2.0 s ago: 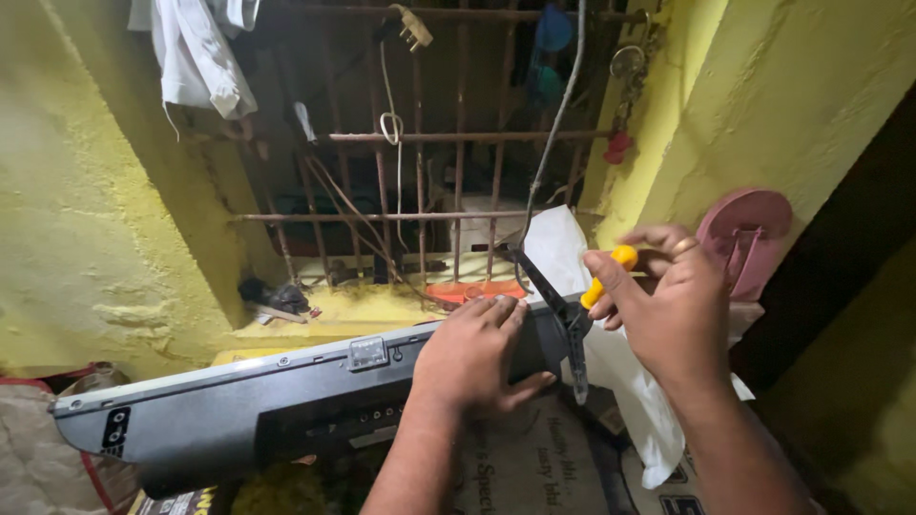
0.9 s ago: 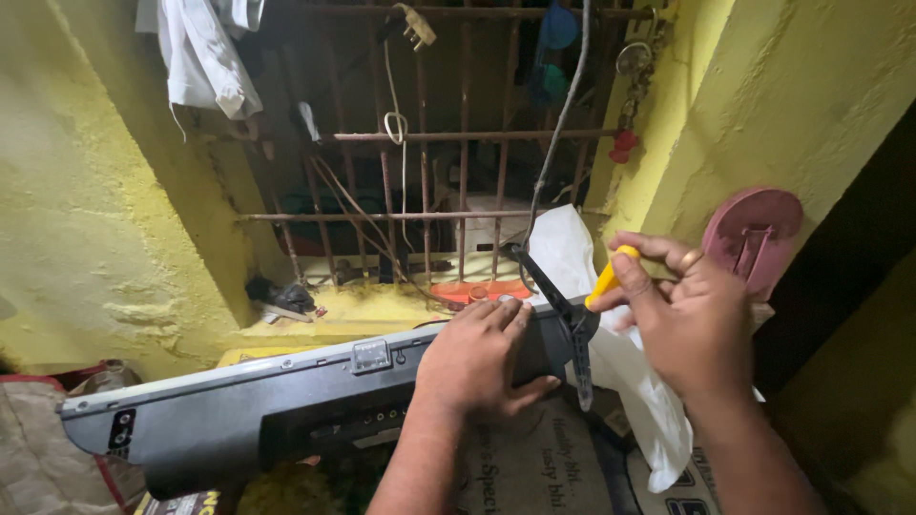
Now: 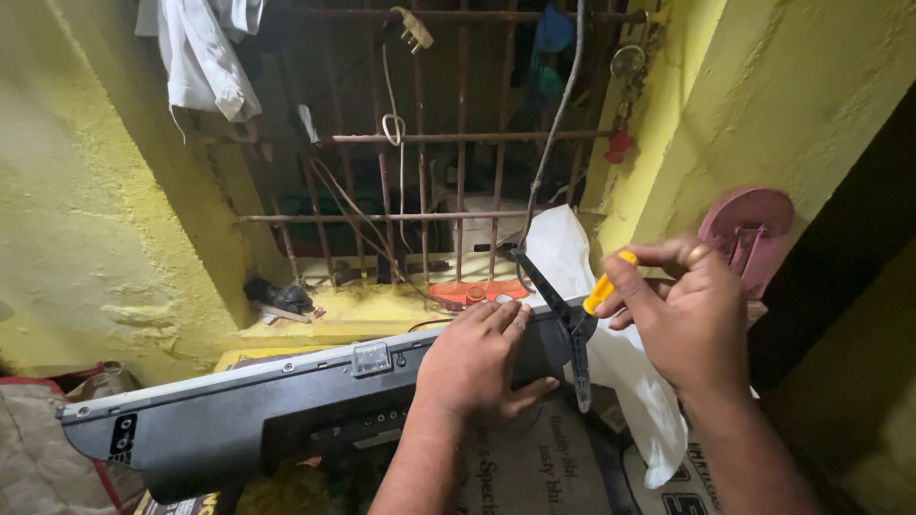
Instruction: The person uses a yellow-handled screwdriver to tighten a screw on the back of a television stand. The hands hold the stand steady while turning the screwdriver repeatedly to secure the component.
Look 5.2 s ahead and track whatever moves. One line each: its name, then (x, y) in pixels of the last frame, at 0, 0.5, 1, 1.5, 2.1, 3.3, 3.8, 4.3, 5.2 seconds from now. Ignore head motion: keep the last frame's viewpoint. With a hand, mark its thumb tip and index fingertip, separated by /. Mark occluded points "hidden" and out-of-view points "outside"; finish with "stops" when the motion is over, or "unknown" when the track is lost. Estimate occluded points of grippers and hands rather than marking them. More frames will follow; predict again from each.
yellow-handled screwdriver: (603, 289) (602, 283) (606, 285) (607, 287) (606, 285) (601, 272) (596, 270) stops
left hand: (548, 388)/(519, 305) (549, 388)/(518, 304) (548, 387)/(520, 305) (546, 388)/(520, 307) (548, 391)/(521, 308) (540, 362)/(520, 320) stops
right hand: (614, 262)/(631, 251) (622, 265)/(619, 241) (613, 262)/(621, 242) (610, 259)/(635, 252) (617, 268)/(627, 244) (618, 253)/(627, 234) (603, 245)/(606, 219) (594, 246)/(623, 248) (595, 243)/(604, 228)

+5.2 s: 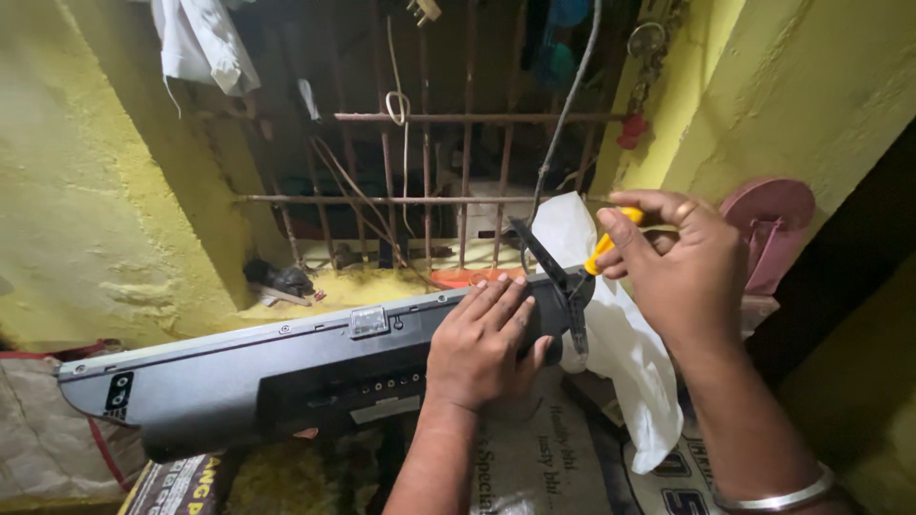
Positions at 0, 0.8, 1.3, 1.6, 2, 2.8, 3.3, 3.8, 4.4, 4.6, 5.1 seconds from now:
right hand: (607, 215)/(617, 200) (603, 217)/(615, 200) (588, 230)/(606, 213) (599, 218)/(608, 194) (610, 207)/(604, 184) (602, 208)/(613, 188) (624, 206)/(613, 184) (595, 209)/(616, 207) (616, 210)/(622, 191) (606, 211)/(635, 210) (627, 218)/(626, 198)

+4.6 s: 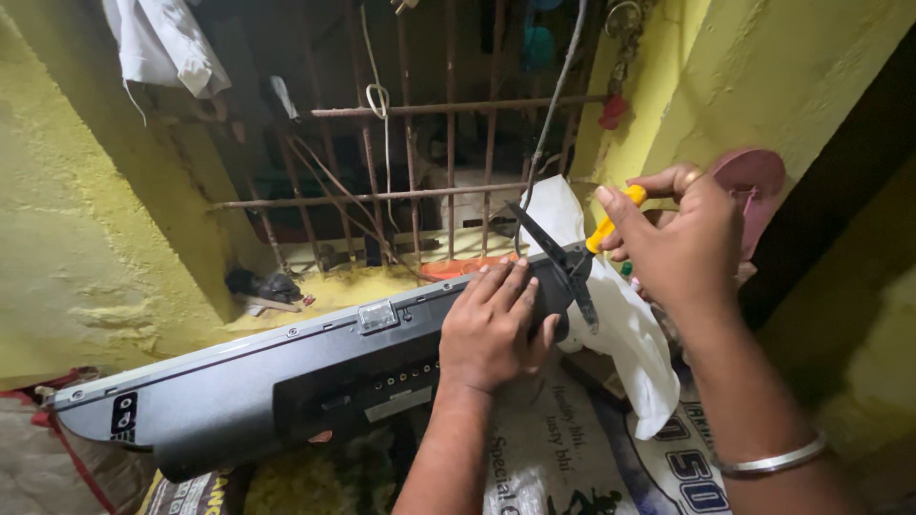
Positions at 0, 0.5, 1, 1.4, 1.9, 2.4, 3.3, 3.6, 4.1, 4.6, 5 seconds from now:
right hand: (605, 190)/(631, 188) (627, 195)/(624, 176) (626, 195)/(622, 175) (613, 191)/(621, 184) (628, 186)/(614, 172) (605, 188)/(622, 174) (609, 188)/(616, 173) (616, 186)/(609, 170) (611, 190)/(618, 183) (605, 185)/(624, 184) (625, 189)/(614, 173)

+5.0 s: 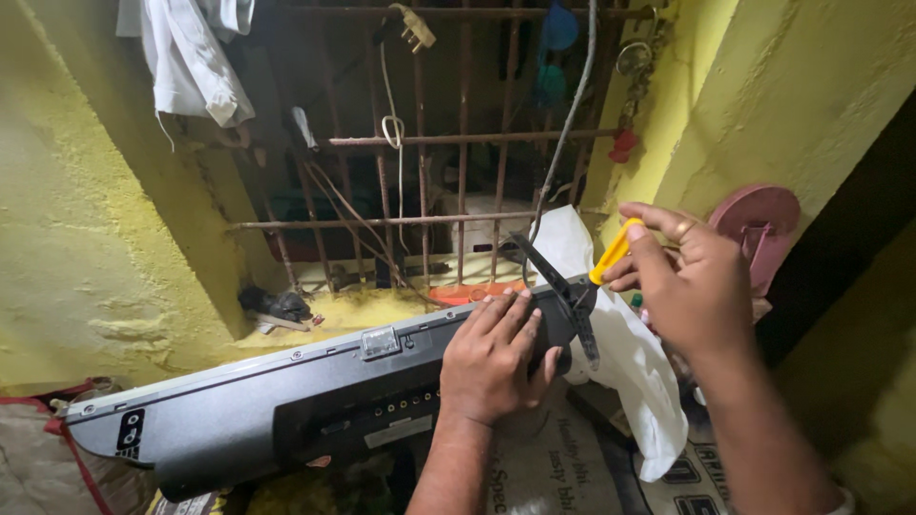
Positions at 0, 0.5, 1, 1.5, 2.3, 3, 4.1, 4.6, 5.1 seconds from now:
right hand: (631, 227)/(621, 210) (620, 226)/(635, 215) (611, 223)/(625, 214) (629, 226)/(623, 201) (621, 221)/(612, 197) (623, 227)/(625, 209) (609, 228)/(634, 222) (612, 225)/(609, 206) (614, 223)/(618, 205)

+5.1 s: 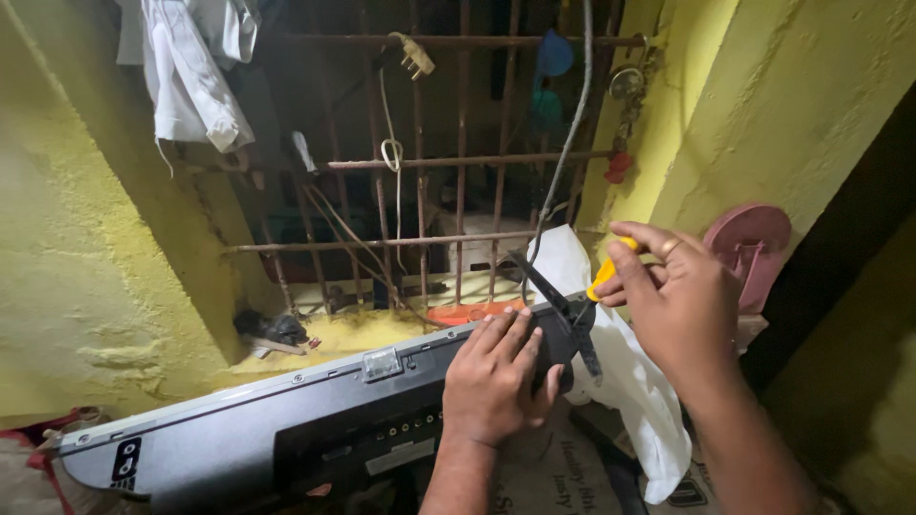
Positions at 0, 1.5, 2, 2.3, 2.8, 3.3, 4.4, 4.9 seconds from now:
right hand: (614, 247)/(617, 230) (619, 257)/(614, 233) (614, 261)/(629, 262) (624, 254)/(620, 233) (605, 247)/(625, 244) (618, 252)/(608, 230) (622, 247)/(638, 249) (626, 248)/(611, 236)

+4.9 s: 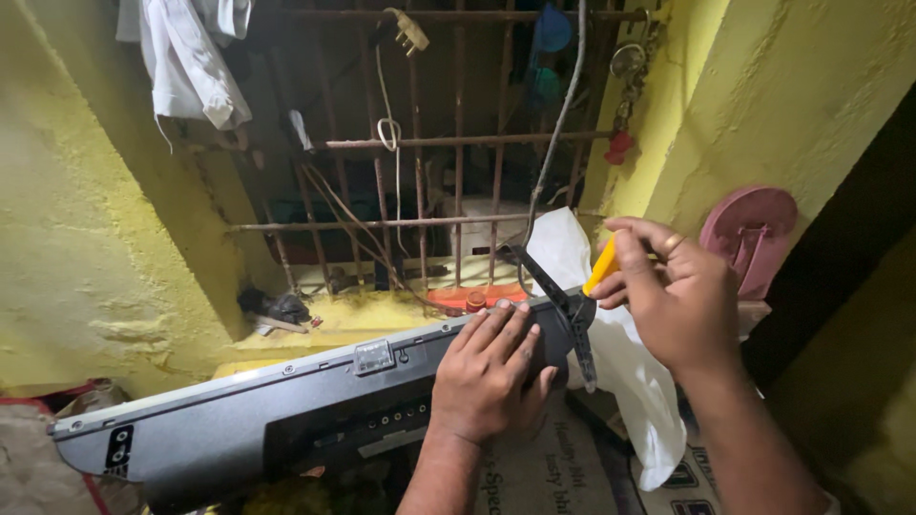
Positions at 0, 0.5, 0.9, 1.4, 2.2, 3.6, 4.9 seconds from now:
right hand: (622, 239)/(608, 226) (616, 238)/(634, 215) (624, 240)/(626, 228) (614, 246)/(626, 223) (626, 241)/(629, 229) (604, 251)/(627, 228) (602, 246)/(620, 234)

